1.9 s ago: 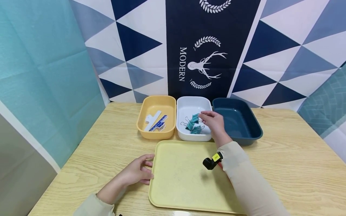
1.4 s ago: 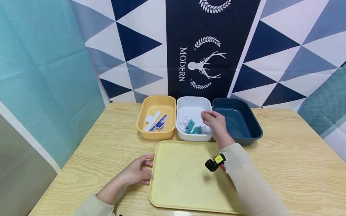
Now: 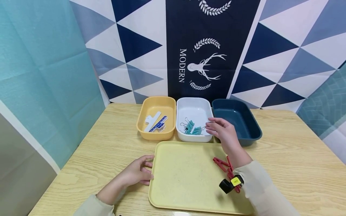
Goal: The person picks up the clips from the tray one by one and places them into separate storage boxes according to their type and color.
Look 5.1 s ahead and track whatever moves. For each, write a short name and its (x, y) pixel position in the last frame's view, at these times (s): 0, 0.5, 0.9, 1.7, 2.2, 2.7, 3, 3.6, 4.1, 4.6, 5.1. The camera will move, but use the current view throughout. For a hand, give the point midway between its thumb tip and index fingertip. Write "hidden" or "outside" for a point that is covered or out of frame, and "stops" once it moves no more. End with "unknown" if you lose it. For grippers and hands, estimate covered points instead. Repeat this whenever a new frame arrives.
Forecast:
red clothespin: hidden (233, 178) (233, 178) (233, 178) (233, 178) (233, 178) (233, 178) (233, 178) (233, 181) (230, 184) (228, 173)
right hand: (214, 121) (218, 127) (223, 132) (236, 143) (234, 148) (236, 154) (238, 158) (239, 169) (241, 179) (239, 182) (239, 171)

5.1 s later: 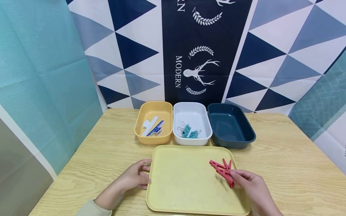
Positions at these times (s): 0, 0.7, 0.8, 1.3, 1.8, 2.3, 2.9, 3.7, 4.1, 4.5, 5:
red clothespin: (224, 174) (229, 166) (230, 165) (233, 160) (237, 148) (240, 140) (239, 131) (235, 124) (231, 122) (229, 121) (220, 131)
right hand: (235, 172) (241, 161) (241, 161) (244, 155) (249, 144) (253, 134) (251, 126) (247, 118) (243, 117) (241, 115) (241, 115)

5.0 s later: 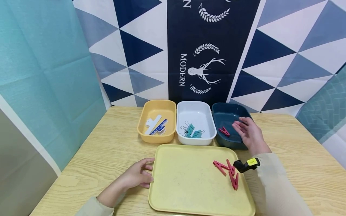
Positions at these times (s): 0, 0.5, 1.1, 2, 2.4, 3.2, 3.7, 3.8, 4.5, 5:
red clothespin: (235, 182) (235, 182) (235, 182) (235, 182) (235, 182) (229, 178) (227, 177) (227, 177) (229, 170) (232, 164)
right hand: (247, 116) (250, 117) (251, 128) (253, 153) (246, 165) (233, 179) (231, 181) (231, 181) (234, 171) (236, 163)

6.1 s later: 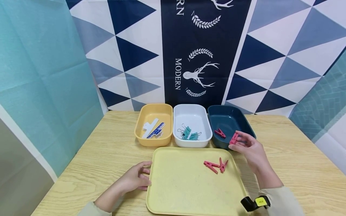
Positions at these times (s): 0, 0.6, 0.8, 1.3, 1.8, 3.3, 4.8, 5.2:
red clothespin: (234, 139) (235, 132) (235, 129) (235, 125) (236, 124) (225, 129) stops
right hand: (238, 138) (239, 130) (240, 127) (239, 124) (240, 123) (242, 122) (233, 151) (228, 157)

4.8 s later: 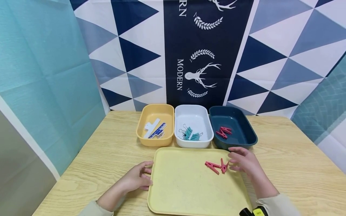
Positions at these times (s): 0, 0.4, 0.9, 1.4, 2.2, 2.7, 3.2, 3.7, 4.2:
red clothespin: (224, 167) (222, 166) (220, 165) (220, 163) (225, 154) (228, 144) (234, 136) (240, 130) (243, 124)
right hand: (234, 152) (229, 158) (223, 167) (223, 164) (228, 153) (232, 143) (238, 135) (242, 128) (244, 122)

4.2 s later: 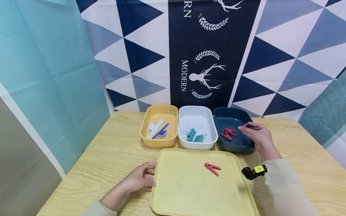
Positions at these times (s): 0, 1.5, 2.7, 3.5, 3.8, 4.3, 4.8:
red clothespin: (248, 126) hidden (242, 136) stops
red clothespin: (212, 168) (212, 168) (212, 168) (212, 168) (212, 168) (215, 162) (219, 157)
right hand: (249, 124) (246, 131) (226, 159) (220, 169) (220, 171) (223, 166) (226, 161)

